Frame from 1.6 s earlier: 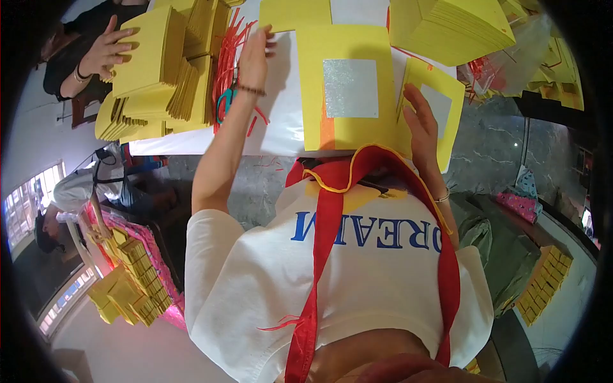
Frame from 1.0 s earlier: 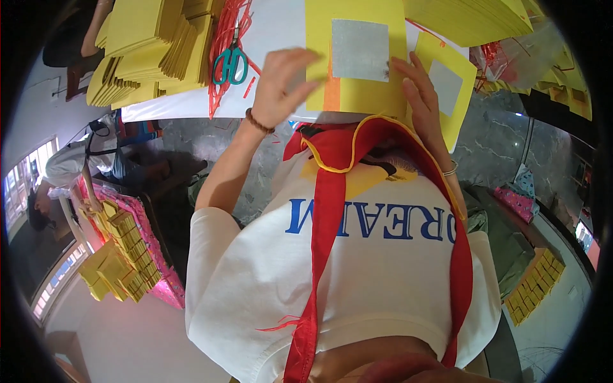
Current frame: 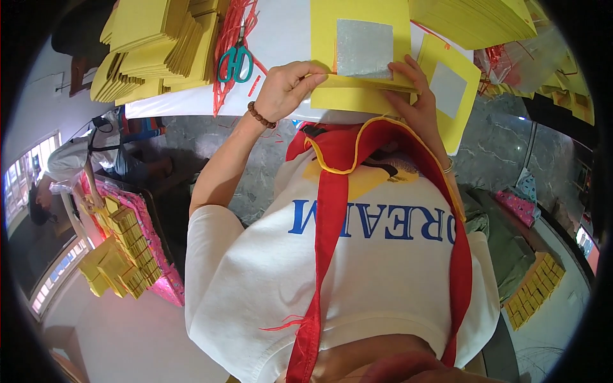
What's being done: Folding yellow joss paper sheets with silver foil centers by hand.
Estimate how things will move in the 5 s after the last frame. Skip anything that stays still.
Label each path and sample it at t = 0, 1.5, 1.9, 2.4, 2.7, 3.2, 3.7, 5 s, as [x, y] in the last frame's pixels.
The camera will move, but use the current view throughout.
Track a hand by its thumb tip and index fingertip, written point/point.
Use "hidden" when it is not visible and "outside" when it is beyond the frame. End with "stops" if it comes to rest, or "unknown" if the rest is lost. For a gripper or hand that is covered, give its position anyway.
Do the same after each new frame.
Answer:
yellow joss paper sheets with silver foil: [362, 46] [364, 54] [360, 60] [361, 53] [361, 53] [362, 55] [363, 57] outside
left hand: [322, 79]/[320, 75] [307, 73]/[331, 52] [319, 89]/[323, 78] [320, 58]/[314, 40] [319, 58]/[300, 31] [380, 81]/[385, 48] [366, 78]/[371, 43] outside
right hand: [388, 92]/[393, 67] [404, 83]/[406, 68] [392, 108]/[392, 97] [395, 75]/[401, 57] [394, 73]/[400, 57] [394, 73]/[400, 57] [364, 111]/[370, 75] [383, 103]/[381, 77]

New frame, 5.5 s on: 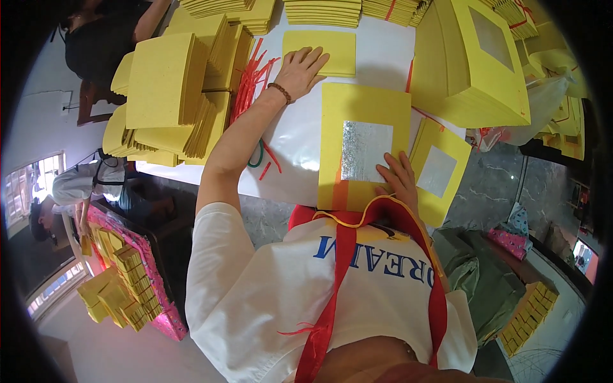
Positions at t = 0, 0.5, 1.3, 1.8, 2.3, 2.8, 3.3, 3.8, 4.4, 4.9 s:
left hand: [322, 76]/[327, 55] [323, 70]/[330, 51] [308, 135]/[314, 117] [319, 158]/[305, 126] [330, 195]/[331, 186] [330, 186]/[327, 182] [330, 183]/[329, 181] [329, 180]/[329, 180] [331, 184]/[330, 179] [321, 171]/[340, 159]
right hand: [379, 189]/[379, 169] [378, 186]/[381, 167] [414, 152]/[409, 130] [402, 182]/[407, 155] [382, 201]/[383, 182] [383, 200]/[385, 178] [385, 202]/[389, 172] [385, 205]/[390, 172] [387, 186]/[388, 173] [391, 187]/[398, 165]

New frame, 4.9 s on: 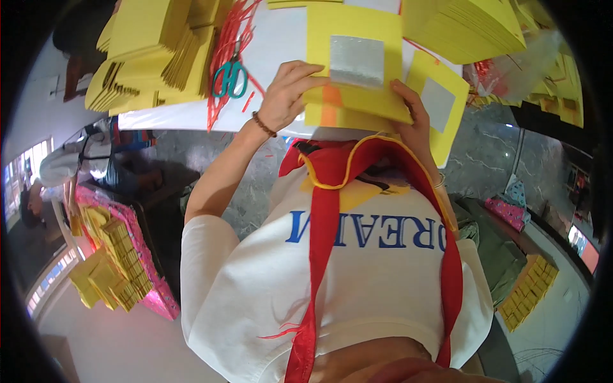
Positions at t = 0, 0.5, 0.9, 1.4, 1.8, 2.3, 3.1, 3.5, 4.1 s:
yellow joss paper sheets with silver foil: [356, 65] [349, 86] [349, 74] [347, 78] [345, 78] [347, 78] [347, 77] [340, 81] outside
left hand: [307, 95]/[327, 79] [311, 118]/[321, 106] [309, 79]/[311, 81] [309, 76]/[305, 80] [311, 76]/[294, 53] [364, 96]/[366, 61] [343, 89]/[339, 51] [338, 113]/[349, 79] outside
right hand: [386, 115]/[391, 89] [380, 134]/[376, 114] [386, 84]/[389, 69] [380, 90]/[383, 78] [379, 91]/[382, 80] [380, 91]/[383, 81] [332, 122]/[346, 82] [363, 112]/[384, 62] [399, 95]/[410, 66]

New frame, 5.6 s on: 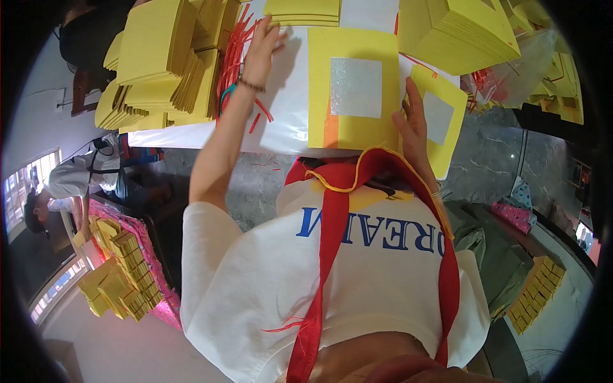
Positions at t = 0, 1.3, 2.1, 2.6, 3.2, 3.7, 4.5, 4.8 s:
yellow joss paper sheets with silver foil: [353, 87] [354, 90] [354, 87] [354, 89] [361, 109] [356, 101] stops
left hand: [280, 36]/[276, 17] [327, 145]/[333, 127] [328, 128]/[328, 106] [311, 117]/[328, 105] [320, 117]/[319, 109] [320, 100]/[318, 102] [368, 121]/[367, 87] [361, 125]/[365, 91]
right hand: [392, 113]/[401, 86] [386, 133]/[376, 114] [385, 126]/[382, 109] [389, 123]/[390, 103] [383, 141]/[381, 120] [384, 111]/[392, 92] [382, 109]/[389, 95] [370, 135]/[378, 112]

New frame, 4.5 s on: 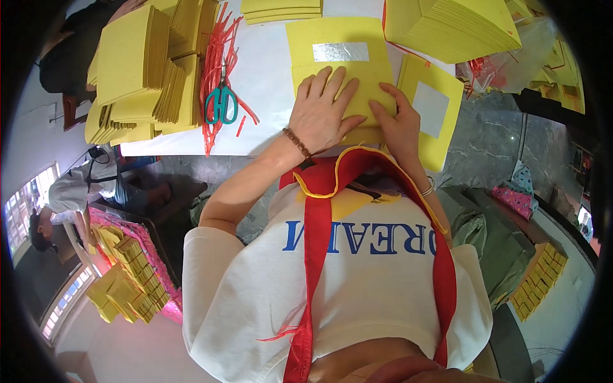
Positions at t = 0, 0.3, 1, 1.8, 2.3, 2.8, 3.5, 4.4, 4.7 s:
yellow joss paper sheets with silver foil: [345, 95] [344, 93] [342, 95] outside outside outside hidden hidden hidden
left hand: [358, 116]/[356, 80] [352, 119]/[354, 84] [355, 133]/[358, 96] outside [280, 9]/outside [279, 16]/outside [315, 146]/[320, 122] [307, 120]/[306, 117] [306, 112]/[305, 113]
right hand: [374, 102]/[381, 87] [362, 130]/[369, 106] [358, 151]/[371, 111] [399, 124]/[395, 98] [386, 124]/[384, 105] [379, 127]/[381, 105] [372, 118]/[371, 101] [407, 98]/[380, 99] [381, 116]/[378, 97]

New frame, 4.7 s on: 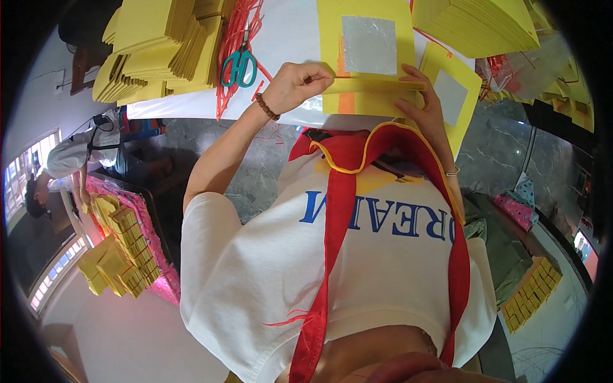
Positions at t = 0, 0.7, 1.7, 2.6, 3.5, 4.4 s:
yellow joss paper sheets with silver foil: [367, 46] [369, 77] [371, 61] [372, 62] [370, 63] outside
left hand: [328, 81]/[327, 83] [318, 99]/[340, 87] [332, 55]/[324, 66] [384, 105]/[397, 66] [371, 90]/[388, 66] outside
right hand: [403, 96]/[402, 77] [402, 108]/[405, 93] [403, 81]/[407, 66] [401, 81]/[406, 66] [387, 114]/[391, 87] [422, 98]/[413, 87]

